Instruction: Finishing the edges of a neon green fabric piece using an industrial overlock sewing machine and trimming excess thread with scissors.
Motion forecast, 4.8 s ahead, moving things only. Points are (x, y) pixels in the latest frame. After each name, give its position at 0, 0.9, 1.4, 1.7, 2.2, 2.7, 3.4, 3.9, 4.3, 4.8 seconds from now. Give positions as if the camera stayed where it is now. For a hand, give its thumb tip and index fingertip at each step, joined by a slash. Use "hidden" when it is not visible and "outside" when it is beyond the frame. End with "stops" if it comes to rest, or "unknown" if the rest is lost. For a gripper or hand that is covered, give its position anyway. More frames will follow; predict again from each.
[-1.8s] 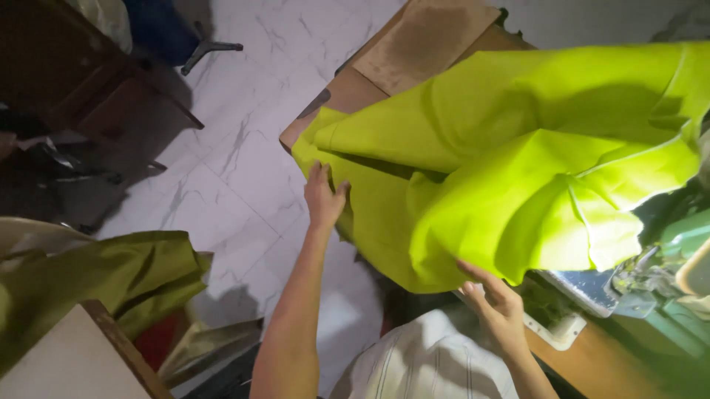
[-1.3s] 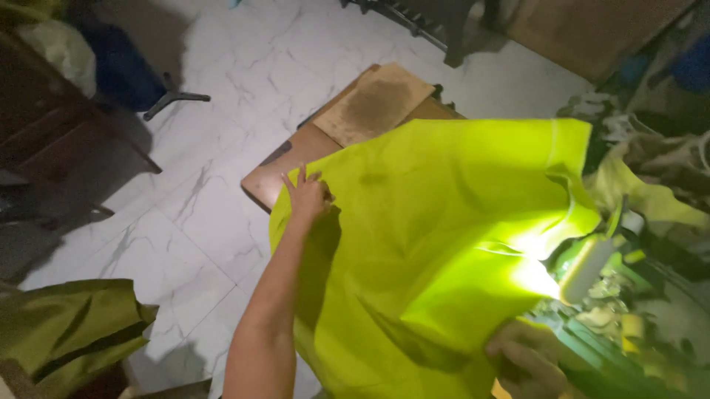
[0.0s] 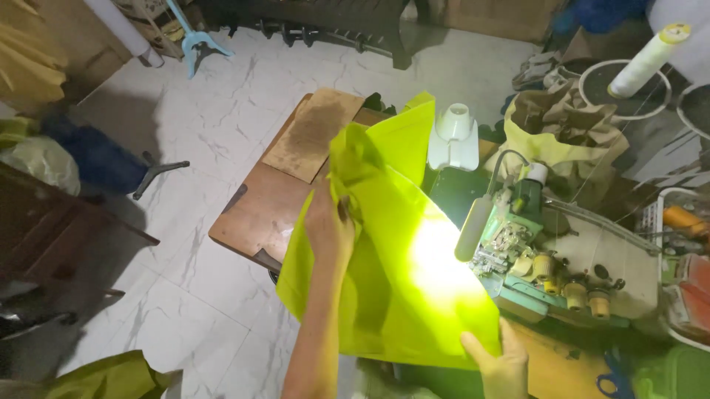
neon green fabric piece: (383, 255) (369, 245) (371, 242) (368, 243) (364, 242) (367, 237) (369, 239) (372, 236) (373, 234) (372, 230)
left hand: (342, 200)/(334, 192) (449, 302)/(450, 281) (444, 308)/(463, 293) (447, 307)/(464, 292) (465, 311)/(460, 299) (472, 309)/(472, 310) (449, 311)/(462, 288) (457, 297)/(459, 292) (460, 295)/(462, 286) (461, 304)/(452, 298)
right hand: (463, 342)/(473, 317) (442, 334)/(442, 330) (481, 329)/(472, 325) (486, 323)/(481, 319) (466, 317)/(472, 317) (437, 328)/(445, 312) (441, 362)/(424, 353) (443, 354)/(424, 344) (443, 349)/(426, 339) (445, 351)/(432, 339)

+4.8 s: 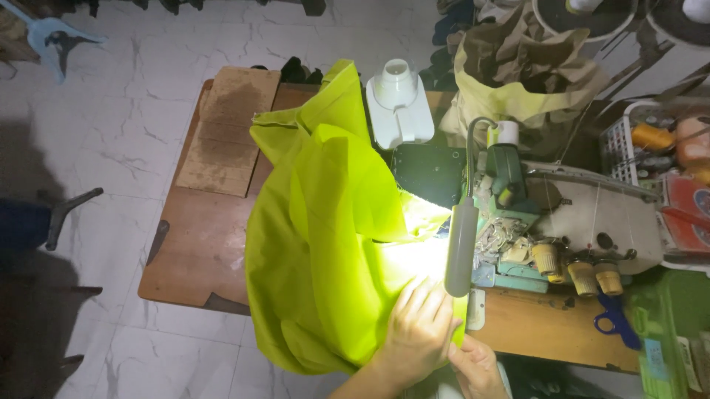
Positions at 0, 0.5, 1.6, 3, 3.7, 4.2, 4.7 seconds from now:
neon green fabric piece: (333, 238) (337, 232) (346, 227) (338, 252) (342, 239) (358, 233) (279, 290)
blue thread scissors: (615, 319) (615, 319) (615, 319) (446, 330) (494, 325) (598, 324) (602, 331)
left hand: (459, 311)/(447, 307) (461, 298)/(450, 261) (435, 276)/(440, 265) (364, 207)/(372, 155) (269, 228)/(214, 209) (271, 232)/(267, 222) (225, 393)/(218, 392)
right hand: (448, 348)/(431, 337) (447, 340)/(429, 323) (439, 329)/(433, 324) (454, 312)/(424, 310) (496, 325)/(489, 311) (577, 327)/(599, 318) (448, 317)/(425, 295)

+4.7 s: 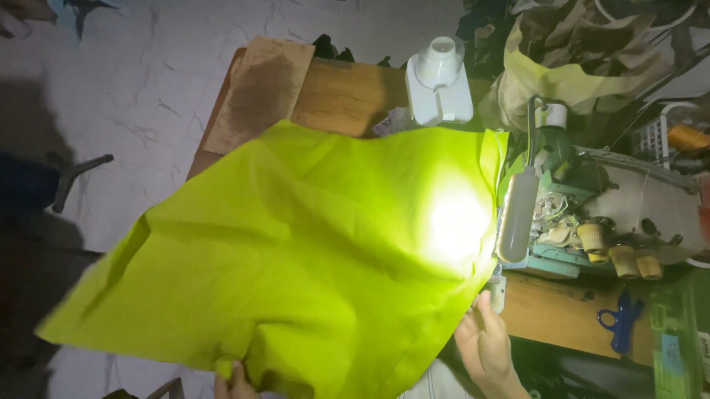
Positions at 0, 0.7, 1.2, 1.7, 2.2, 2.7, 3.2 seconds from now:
neon green fabric piece: (305, 260) (343, 231) (351, 253) (348, 247) (370, 221) stops
left hand: (240, 359)/(232, 357) (347, 240)/(334, 214) (484, 321)/(488, 283) (486, 315)/(484, 275) (500, 282)/(490, 238) (479, 255)/(483, 223) (501, 294)/(485, 263)
right hand: (480, 293)/(454, 273) (418, 323)/(422, 298) (455, 366)/(448, 359) (450, 364)/(441, 348) (456, 344)/(448, 327) (455, 346)/(445, 329) (460, 352)/(450, 338)

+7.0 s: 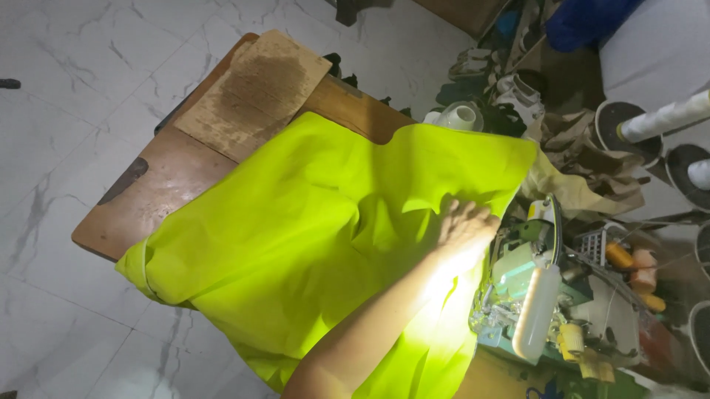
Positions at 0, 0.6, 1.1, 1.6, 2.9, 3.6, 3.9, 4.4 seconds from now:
neon green fabric piece: (338, 244) (334, 249) (352, 261) (367, 249) (373, 236) (378, 240) (377, 234) (369, 231)
left hand: (485, 245)/(494, 228) (457, 226)/(457, 227) outside/(464, 363) (474, 377)/(468, 333) (488, 363)/(484, 319) (468, 325)/(485, 321) (481, 367)/(473, 331) (467, 319)/(468, 305)

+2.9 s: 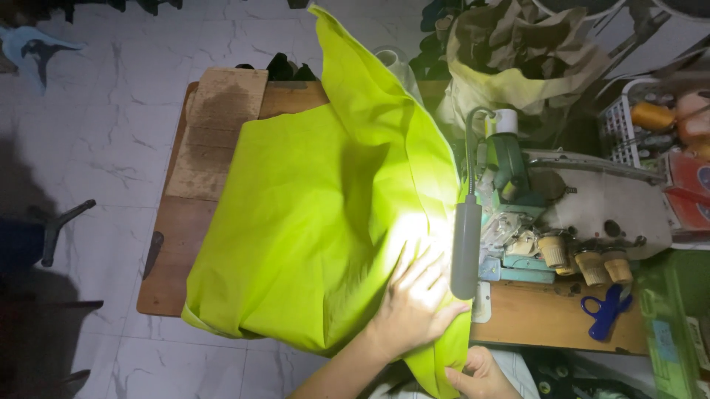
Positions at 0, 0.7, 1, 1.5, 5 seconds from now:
neon green fabric piece: (338, 222) (343, 223) (342, 218) (337, 217) (303, 227)
left hand: (473, 302)/(456, 262) (440, 273)/(461, 263) (471, 307)/(455, 275) (448, 266)/(449, 250) (415, 184)/(423, 179)

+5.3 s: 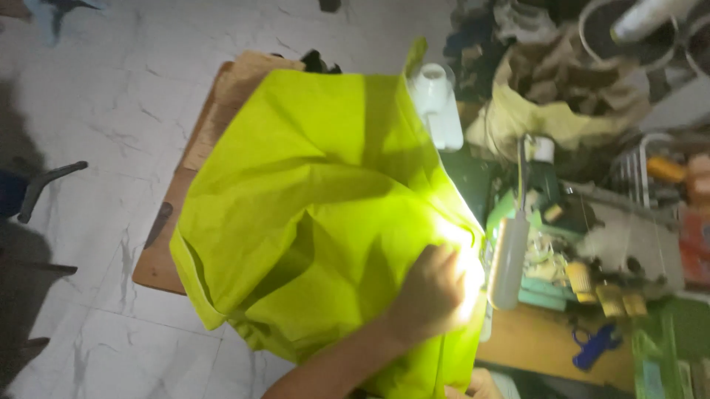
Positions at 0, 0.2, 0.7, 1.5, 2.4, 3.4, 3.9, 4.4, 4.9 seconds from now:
neon green fabric piece: (333, 222) (338, 220) (349, 218) (347, 210) (346, 208) (352, 207) (350, 204) (357, 202) (351, 210)
blue thread scissors: (596, 345) (596, 345) (596, 345) (596, 345) (596, 345) (596, 345) (596, 345) (593, 339) (637, 340)
left hand: (472, 279)/(464, 284) (476, 340)/(480, 319) (478, 326)/(475, 301) (464, 275)/(474, 240) (475, 294)/(469, 268) (475, 298)/(469, 277) (468, 279)/(477, 247) (480, 311)/(471, 298) (479, 329)/(473, 307)
right hand: (440, 388)/(422, 379) outside (442, 387)/(429, 386) (438, 367)/(421, 351) (436, 365)/(422, 365) (439, 349)/(428, 348) (441, 348)/(434, 360) (570, 352)/(584, 336) (482, 335)/(463, 321)

